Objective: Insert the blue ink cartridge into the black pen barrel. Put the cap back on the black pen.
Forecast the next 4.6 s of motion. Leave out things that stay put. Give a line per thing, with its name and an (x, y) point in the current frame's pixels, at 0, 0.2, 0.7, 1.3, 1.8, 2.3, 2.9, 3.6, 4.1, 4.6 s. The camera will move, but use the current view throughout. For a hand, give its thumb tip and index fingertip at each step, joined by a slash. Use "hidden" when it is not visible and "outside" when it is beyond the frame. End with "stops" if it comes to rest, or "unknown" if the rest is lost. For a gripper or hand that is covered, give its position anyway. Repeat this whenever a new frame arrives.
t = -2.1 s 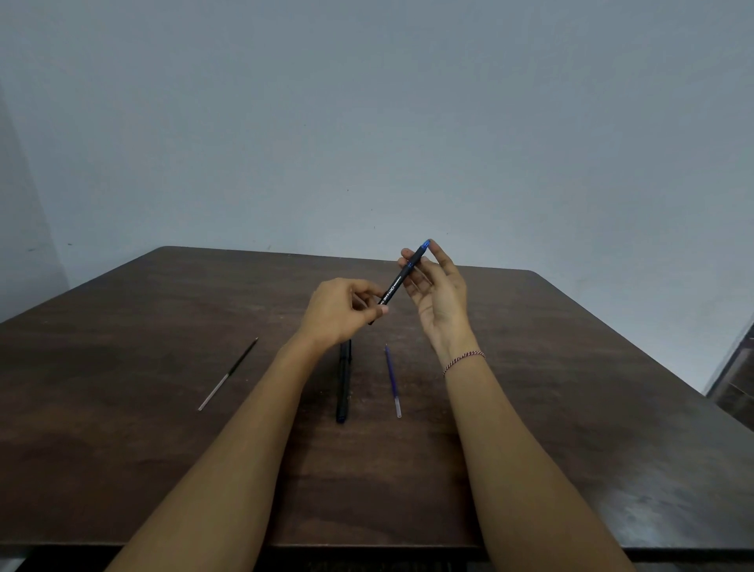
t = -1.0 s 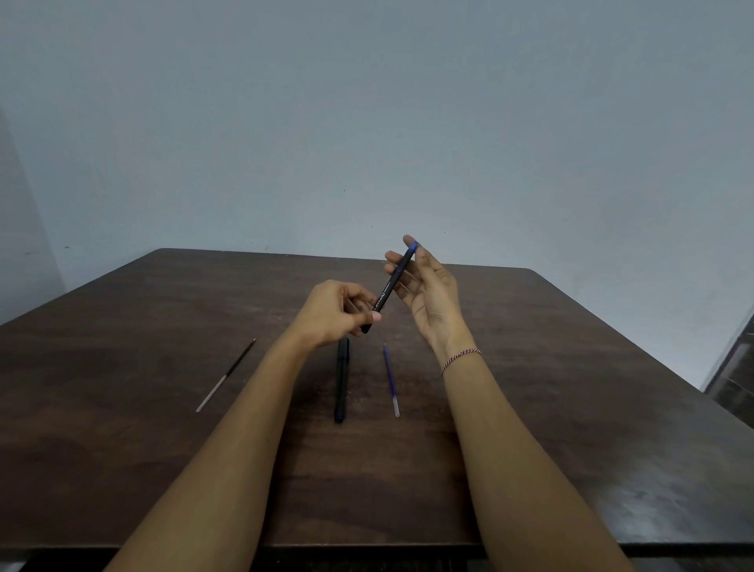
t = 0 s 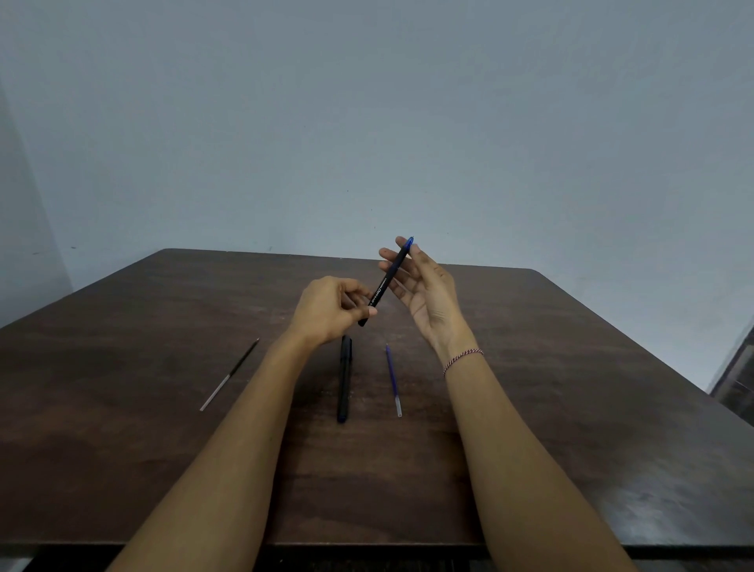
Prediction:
black pen with blue tip: (386, 282) (386, 283) (388, 288) (387, 285) (387, 285) (386, 286) (386, 286) (389, 290) (323, 249) (305, 246)
left hand: (376, 310)/(372, 296) (375, 312)/(372, 298) (376, 317)/(374, 302) (374, 314)/(372, 298) (373, 314)/(373, 298) (373, 315)/(373, 301) (374, 316)/(372, 299) (376, 320)/(374, 301) (322, 279)/(313, 268) (306, 274)/(298, 266)
right hand: (407, 250)/(396, 241) (403, 255)/(400, 242) (414, 249)/(405, 243) (399, 266)/(401, 236) (390, 267)/(398, 245) (412, 249)/(399, 244) (406, 254)/(407, 236) (399, 261)/(407, 246) (354, 283)/(360, 260) (304, 331)/(297, 325)

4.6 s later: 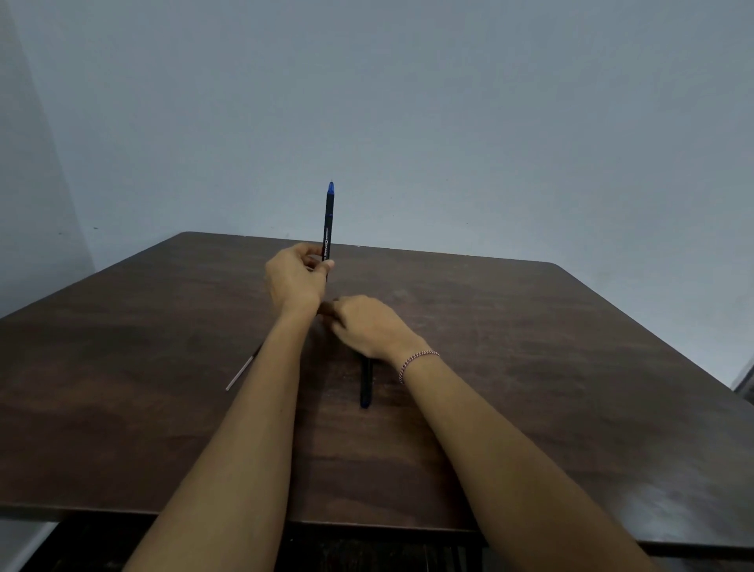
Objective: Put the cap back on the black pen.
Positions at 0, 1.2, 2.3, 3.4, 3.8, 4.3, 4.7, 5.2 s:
black pen with blue tip: (328, 230) (347, 237) (378, 267) (392, 281) (400, 275) (402, 261) (409, 259) (431, 268)
black pen cap: hidden (402, 291) (422, 273) (443, 250) (428, 254) (421, 240) (429, 240) (450, 251)
left hand: (329, 258)/(320, 251) (344, 264)/(335, 253) (363, 291)/(360, 277) (366, 298)/(369, 284) (374, 299)/(376, 284) (378, 293)/(375, 278) (382, 289)/(380, 272) (407, 308)/(410, 281)
right hand: (325, 315)/(318, 310) (407, 295)/(405, 277) (418, 277)/(430, 259) (443, 252)/(456, 241) (428, 256)/(437, 242) (383, 275)/(426, 229) (387, 273)/(434, 231) (415, 274)/(452, 241)

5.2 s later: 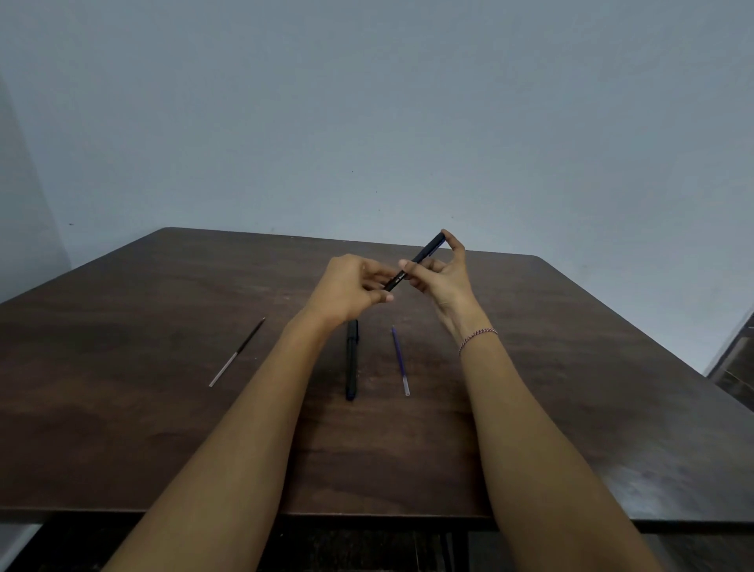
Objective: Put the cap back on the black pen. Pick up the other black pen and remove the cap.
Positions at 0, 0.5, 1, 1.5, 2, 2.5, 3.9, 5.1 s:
black pen with blue tip: (415, 262) (466, 324) (498, 354) (489, 354) stops
black pen cap: (434, 244) (451, 303) (475, 328) stops
black pen barrel: (351, 370) (351, 370) (351, 370) (351, 370) (351, 370) (351, 370) (348, 312) (382, 295)
black pen cap with blue clip: (352, 330) (352, 330) (352, 330) (352, 330) (352, 330) (352, 330) (357, 255) (361, 235)
left hand: (392, 302)/(395, 275) (485, 348)/(452, 290) (523, 381)/(477, 280) (515, 389)/(478, 287) (428, 324)/(383, 240) (369, 392)/(356, 278) (379, 357)/(332, 237) (359, 226)/(374, 224)
right hand: (400, 267)/(437, 234) (463, 256)/(433, 284) (482, 279)/(466, 311) (482, 279)/(468, 317) (482, 278)/(461, 310) (406, 262)/(395, 264) (345, 271)/(367, 223) (367, 263)/(360, 270)

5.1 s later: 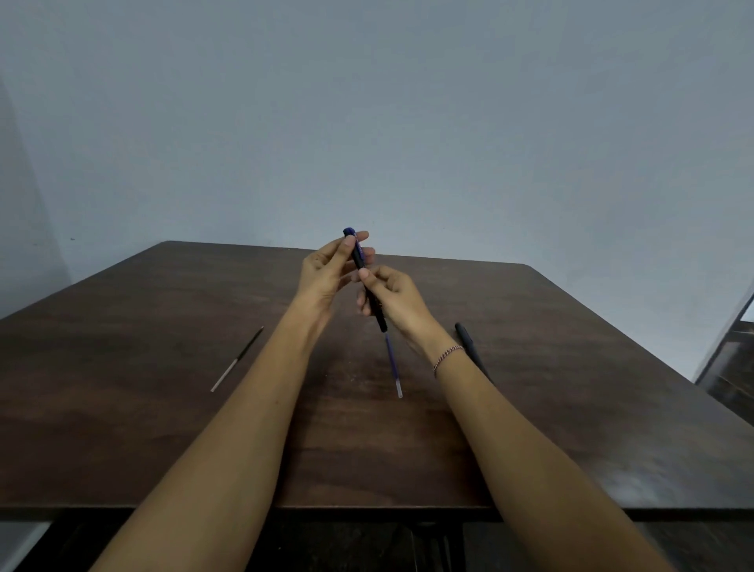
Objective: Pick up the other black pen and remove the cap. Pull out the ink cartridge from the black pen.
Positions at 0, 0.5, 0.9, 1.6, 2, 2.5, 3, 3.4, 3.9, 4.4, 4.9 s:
black pen barrel: (375, 303) (365, 307) (353, 295) (382, 283) (388, 288) (400, 288) (387, 305) (367, 316) (369, 310) (377, 306) (377, 305)
black pen cap with blue clip: (355, 246) (354, 241) (347, 232) (346, 250) (318, 246) (348, 320) (348, 327) stops
left hand: (353, 238)/(367, 236) (358, 244)/(368, 254) (352, 237)/(367, 243) (355, 253)/(339, 249) (325, 250)/(313, 248) (354, 318)/(338, 314) (349, 264)/(352, 262) (358, 265)/(367, 259) (366, 259)/(358, 253) (348, 250)/(360, 235) (354, 244)/(351, 236)
right hand: (360, 273)/(354, 280) (358, 270)/(341, 281) (356, 269)/(342, 273) (366, 277)/(369, 289) (376, 279)/(375, 289) (387, 278)/(391, 276) (378, 272)/(366, 279) (364, 289)/(350, 288) (362, 287)/(352, 286) (359, 290)/(362, 281) (358, 290)/(362, 279)

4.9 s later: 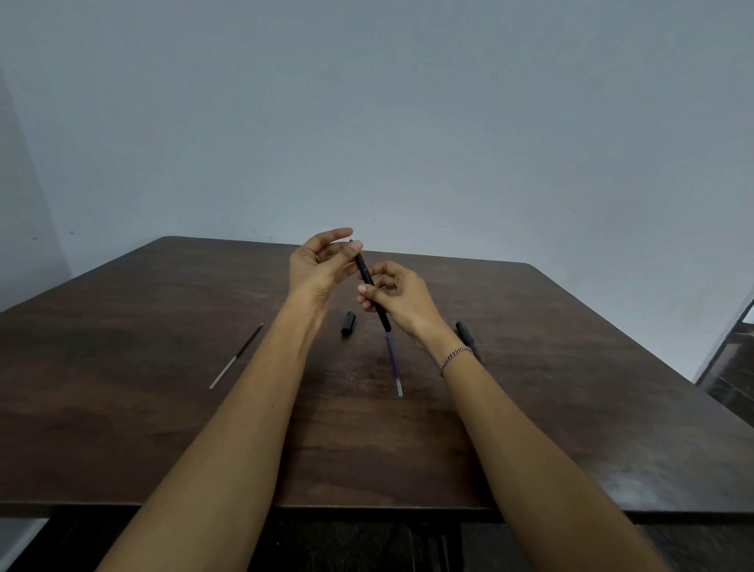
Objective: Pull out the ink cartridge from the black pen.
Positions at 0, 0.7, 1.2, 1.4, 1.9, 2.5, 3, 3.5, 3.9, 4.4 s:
blue and black pen tip section: (358, 256) (358, 255) (363, 250) (358, 252) (362, 248) (360, 247) (359, 245) (355, 246) (351, 244) (320, 233)
left hand: (355, 241)/(352, 233) (363, 253)/(357, 243) (364, 260)/(365, 241) (365, 256)/(356, 243) (356, 251)/(362, 236) (357, 251)/(371, 246) (356, 245)/(369, 246) (363, 250)/(357, 250) (361, 247)/(352, 248) (328, 231)/(321, 236)
right hand: (359, 288)/(362, 277) (360, 286)/(365, 275) (366, 282)/(369, 271) (364, 285)/(367, 266) (365, 282)/(371, 263) (363, 281)/(370, 264) (363, 280)/(368, 263) (362, 284)/(367, 265) (362, 283)/(365, 266) (362, 289)/(362, 274)

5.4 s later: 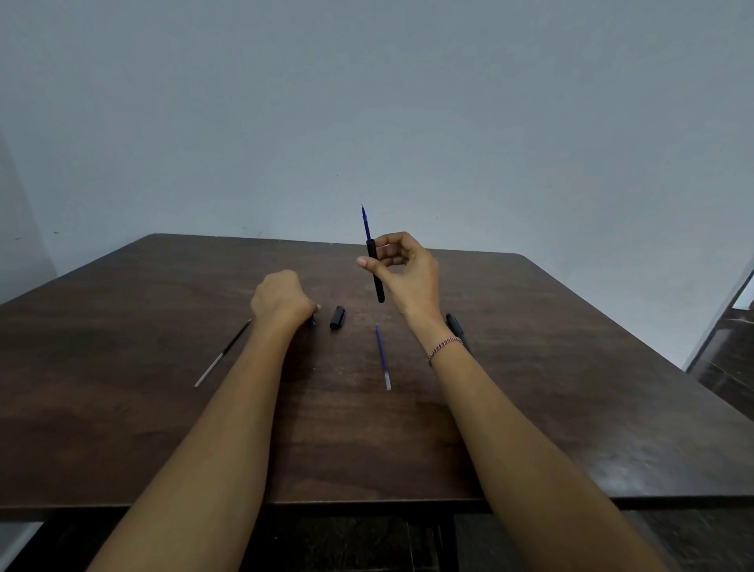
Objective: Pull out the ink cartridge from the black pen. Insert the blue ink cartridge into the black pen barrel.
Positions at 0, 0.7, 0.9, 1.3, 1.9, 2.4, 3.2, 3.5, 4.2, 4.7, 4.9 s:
black pen barrel: (376, 271) (372, 275) (371, 279) (370, 285) (369, 297) (370, 300) (380, 281) (382, 279) (386, 290) (383, 280) (369, 274)
blue ink cartridge: (368, 232) (364, 235) (360, 238) (352, 247) (322, 237) (316, 237) (278, 293) (221, 324) (218, 347) stops
left hand: (319, 305)/(301, 306) (328, 247)/(324, 250) (353, 246)/(352, 243) (354, 251)/(352, 248) (312, 227)/(310, 226) (302, 225)/(300, 224) (282, 271)/(282, 273) (233, 299)/(228, 308) (258, 294)/(240, 295) (355, 285)/(347, 272) (367, 281)/(356, 268)
right hand: (357, 258)/(376, 245) (354, 261)/(372, 253) (353, 265)/(369, 257) (350, 274)/(364, 264) (345, 291)/(357, 279) (348, 296)/(360, 284) (366, 283)/(378, 275) (366, 283)/(380, 274) (368, 279)/(380, 271) (369, 265)/(384, 260) (357, 258)/(375, 256)

